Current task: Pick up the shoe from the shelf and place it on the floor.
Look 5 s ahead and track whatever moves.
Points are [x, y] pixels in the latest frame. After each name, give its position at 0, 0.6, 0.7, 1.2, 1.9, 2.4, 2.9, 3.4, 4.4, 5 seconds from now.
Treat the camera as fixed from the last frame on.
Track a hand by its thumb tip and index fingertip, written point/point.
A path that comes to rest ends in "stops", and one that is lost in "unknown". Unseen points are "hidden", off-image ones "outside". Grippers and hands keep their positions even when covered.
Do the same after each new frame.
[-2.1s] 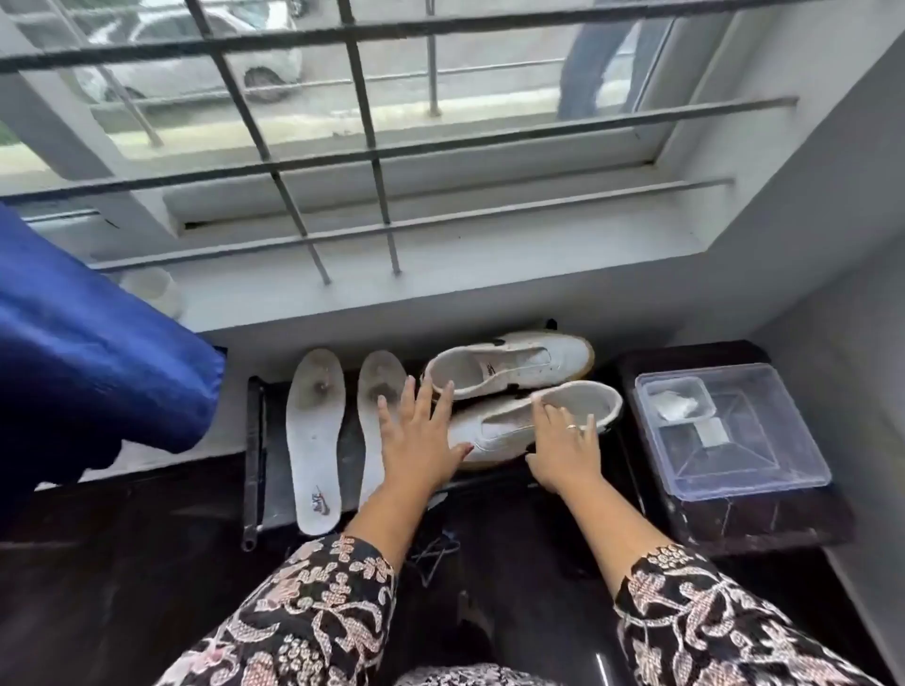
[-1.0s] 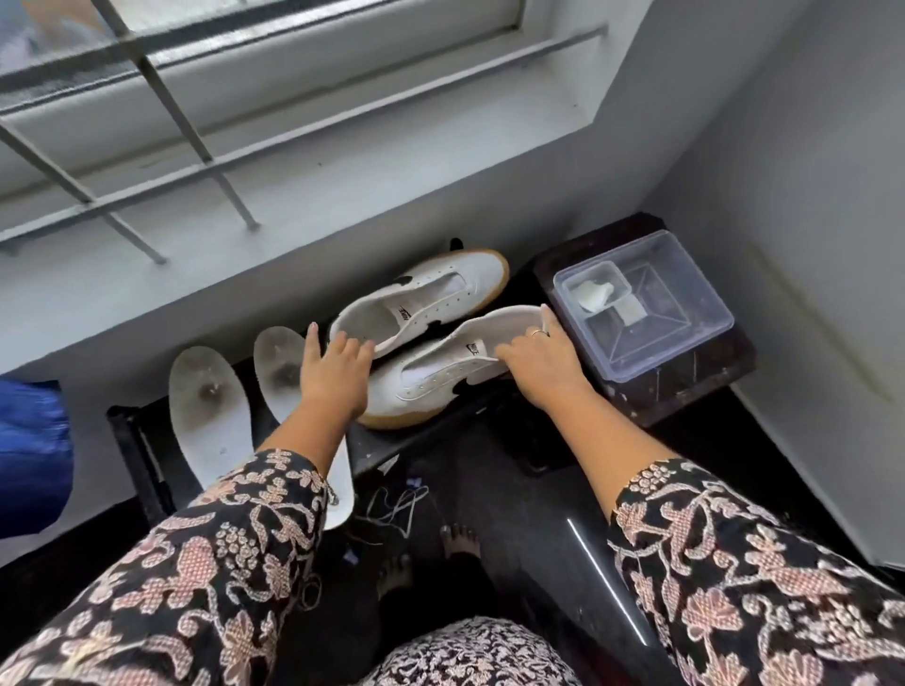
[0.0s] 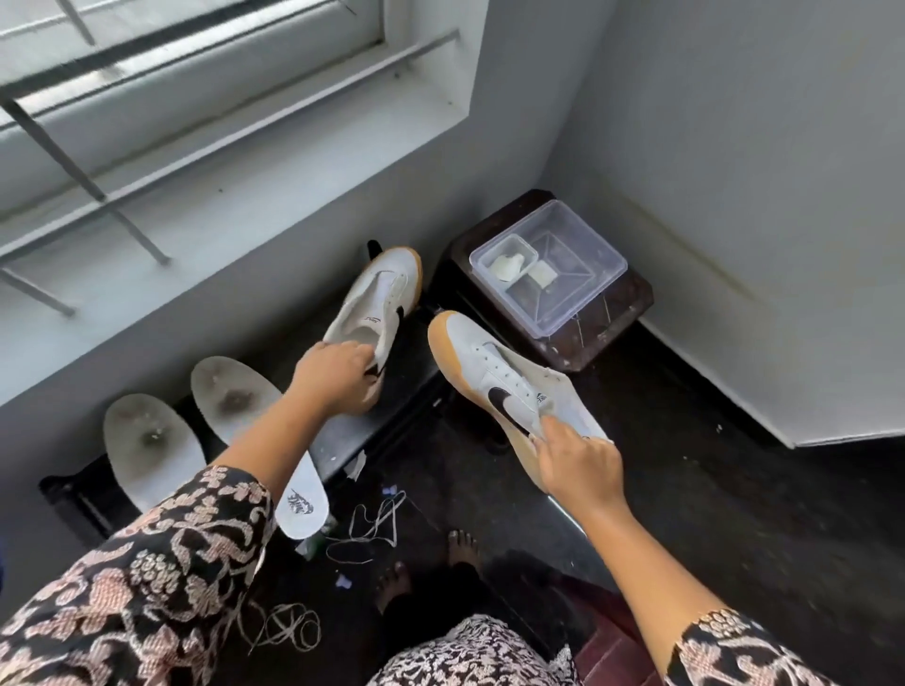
white sneaker with black swoosh: [375, 314] [507, 381] [516, 388] [593, 432] [518, 458] [489, 497] [493, 477] [491, 479] [552, 458] [557, 447]
white sneaker with black swoosh: [512, 393] [600, 449] [603, 459] [623, 478] [567, 487] [527, 522] [537, 484] [528, 481] [583, 475] [582, 472]
left hand: [381, 368]/[365, 366] [557, 410]/[532, 412] [569, 410]/[545, 415] [650, 477]/[623, 466] [544, 484]/[526, 482] [481, 537]/[489, 513] [486, 525]/[494, 514] [488, 535]/[490, 530] [529, 493]/[539, 489] [522, 488]/[537, 479]
right hand: [538, 434]/[548, 423] [615, 497]/[634, 473] [615, 507]/[632, 489] [609, 512]/[621, 500] [572, 494]/[567, 482] [523, 544]/[534, 528] [510, 515]/[518, 508] [504, 522]/[504, 518] [557, 506]/[560, 499] [551, 504]/[555, 495]

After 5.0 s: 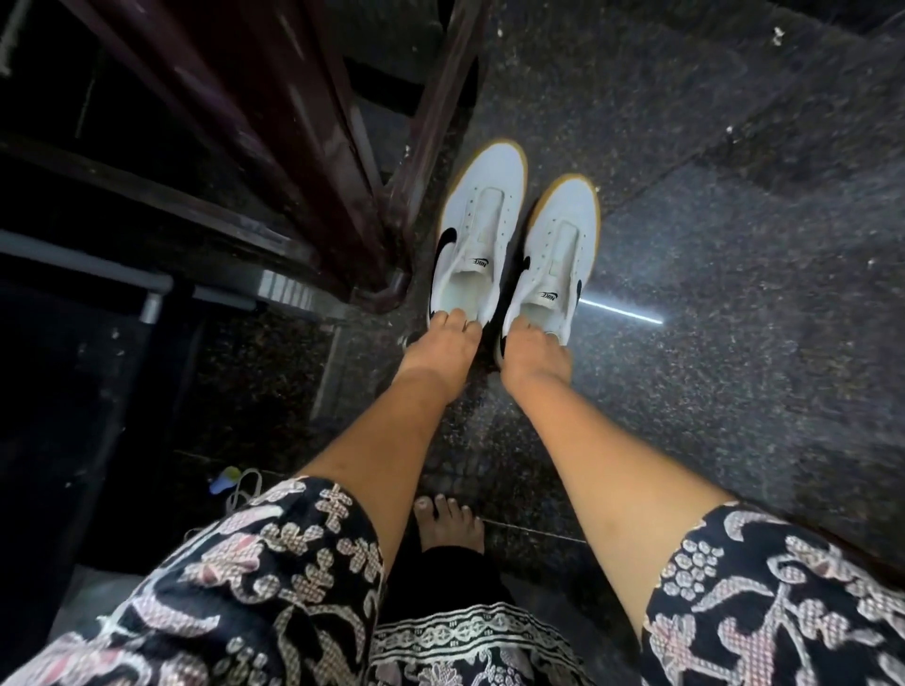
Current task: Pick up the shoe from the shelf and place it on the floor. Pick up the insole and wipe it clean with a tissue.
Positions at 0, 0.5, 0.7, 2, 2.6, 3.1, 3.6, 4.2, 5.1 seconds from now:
white sneaker with black swoosh: [477, 238] [456, 236] stops
white sneaker with black swoosh: [553, 263] [483, 263] [483, 263] [483, 263] [483, 263] [483, 263] [483, 263] [483, 263] hidden
left hand: [445, 360]/[470, 324] [279, 475]/[289, 400] [8, 677]/outside unknown
right hand: [518, 354]/[519, 332] [467, 426]/[457, 372] [289, 488]/[297, 408] unknown

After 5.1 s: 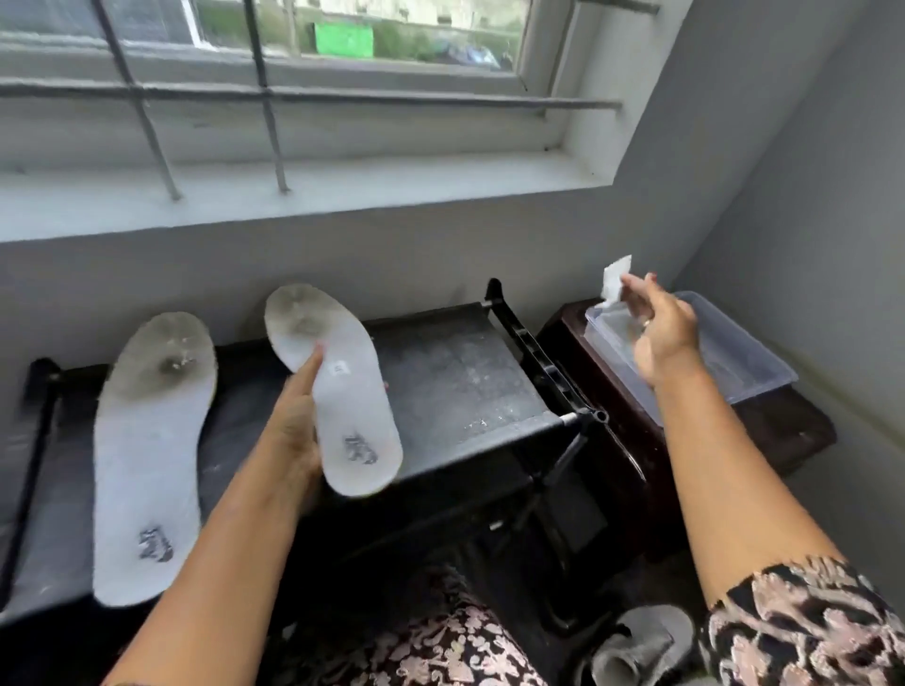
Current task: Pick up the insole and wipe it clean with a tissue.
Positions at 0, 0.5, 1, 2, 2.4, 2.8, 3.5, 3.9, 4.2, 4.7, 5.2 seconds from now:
stained white Nike insole: [344, 385] [328, 428] [342, 410] [341, 424] [336, 438] [335, 434] [345, 429] [341, 432] [346, 435] [339, 431] [332, 435]
white tissue: [615, 280] [427, 369] [411, 366] [350, 314] [225, 325] [264, 307] [286, 290] [316, 280] [332, 299] [335, 313] [288, 352]
left hand: [326, 336]/[355, 359] [315, 405]/[306, 413] [326, 394]/[336, 390] [237, 352]/[341, 348] [242, 348]/[288, 318] [249, 350]/[335, 334] [258, 347]/[357, 344] [260, 347]/[361, 349] [261, 348]/[359, 346] [262, 348]/[351, 338] [254, 348]/[347, 353]
right hand: [639, 280]/[625, 277] [434, 377]/[455, 360] [426, 350]/[407, 344] [345, 301]/[360, 313] [213, 357]/[225, 305] [275, 332]/[262, 292] [302, 306]/[289, 309] [341, 305]/[319, 309] [359, 319]/[341, 332] [356, 343]/[333, 351] [300, 386]/[280, 380]

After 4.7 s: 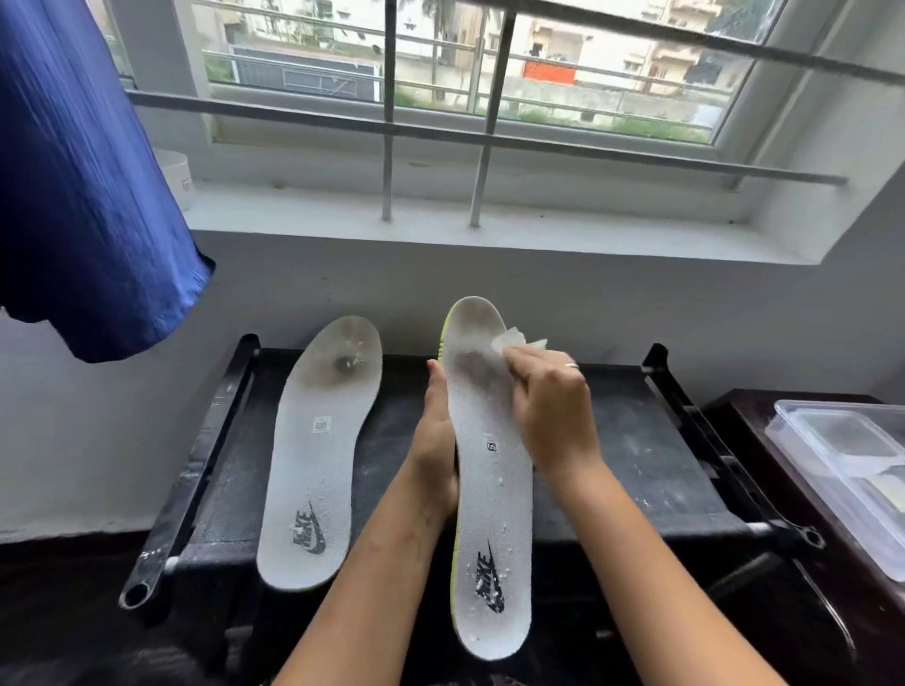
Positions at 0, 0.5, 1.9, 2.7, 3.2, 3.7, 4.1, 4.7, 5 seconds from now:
stained white Nike insole: [491, 467] [483, 469] [484, 440] [485, 428] [492, 430] [470, 427] [472, 429] [469, 400] [482, 405]
white tissue: [515, 342] [466, 371] [486, 363] [494, 388] [502, 352] [456, 425] [485, 420] [461, 470] [502, 434]
left hand: [438, 363]/[521, 372] [431, 362]/[514, 387] [470, 369]/[525, 385] [430, 367]/[525, 387] [446, 369]/[528, 382] [419, 365]/[513, 390] [432, 377]/[486, 377] [440, 377]/[493, 377] [461, 389]/[512, 395]
right hand: [526, 378]/[503, 380] [469, 408]/[450, 398] [490, 379]/[476, 364] [509, 415]/[489, 397] [519, 378]/[498, 363] [476, 444]/[449, 424] [513, 433]/[481, 410] [483, 480]/[449, 465] [519, 442]/[490, 427]

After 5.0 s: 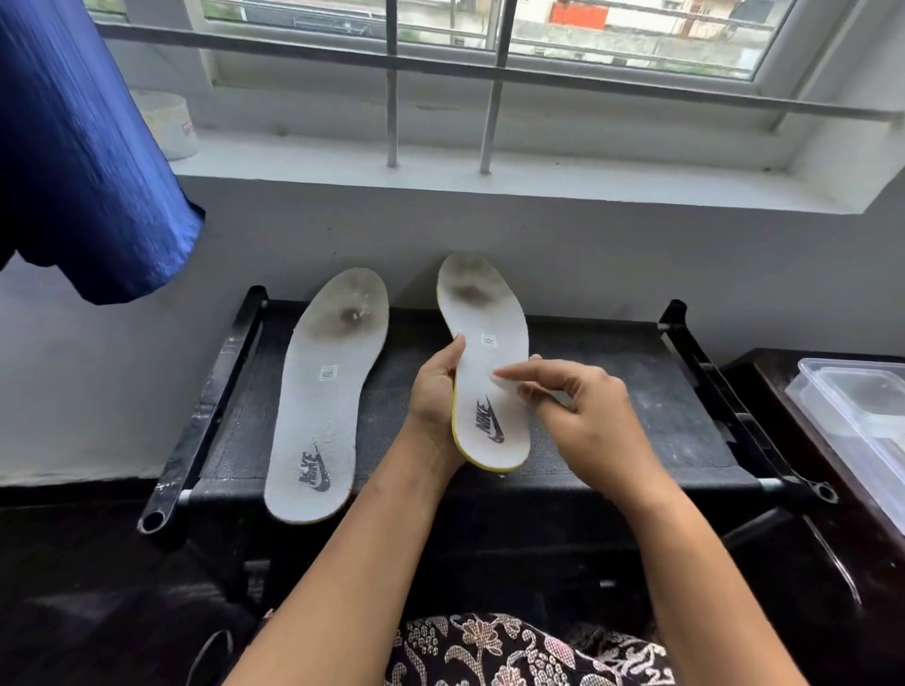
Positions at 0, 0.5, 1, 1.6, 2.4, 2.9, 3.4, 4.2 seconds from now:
stained white Nike insole: [488, 356] [478, 361] [497, 385] [465, 346] [480, 349] [462, 342] stops
white tissue: [505, 382] [474, 463] [523, 333] [473, 422] [509, 285] [460, 424] [517, 345] [530, 418]
left hand: [467, 339]/[520, 347] [450, 349]/[502, 347] [481, 375]/[495, 350] [444, 345]/[467, 322] [468, 335]/[481, 309] [426, 323]/[476, 326] [432, 321]/[477, 322] [431, 321]/[472, 320]
right hand: [523, 390]/[493, 374] [491, 472]/[463, 449] [546, 344]/[521, 333] [490, 429]/[466, 413] [519, 299]/[503, 277] [495, 433]/[453, 423] [538, 356]/[510, 341] [556, 436]/[527, 426]

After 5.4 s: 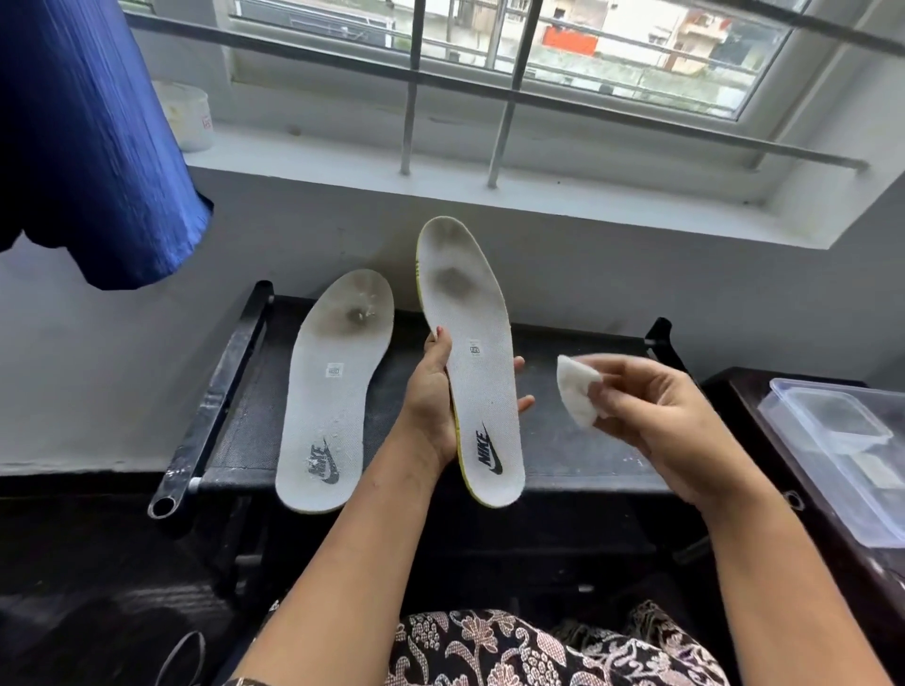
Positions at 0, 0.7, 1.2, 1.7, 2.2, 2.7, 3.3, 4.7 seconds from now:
stained white Nike insole: [474, 358] [493, 403] [495, 402] [499, 406] [499, 404] [496, 403] [494, 405] [482, 407]
white tissue: [577, 389] [479, 350] [466, 313] [481, 290] [480, 255] [499, 289] [503, 320] [484, 335]
left hand: [446, 328]/[485, 330] [460, 321]/[524, 345] [459, 322]/[512, 329] [455, 324]/[517, 329] [458, 321]/[529, 335] [452, 320]/[518, 326] [457, 319]/[526, 339] [444, 324]/[521, 346]
right hand: [586, 392]/[568, 365] [499, 375]/[474, 348] [467, 343]/[456, 332] [492, 317]/[477, 302] [493, 281]/[476, 271] [503, 316]/[490, 307] [515, 347]/[496, 325] [493, 356]/[473, 344]

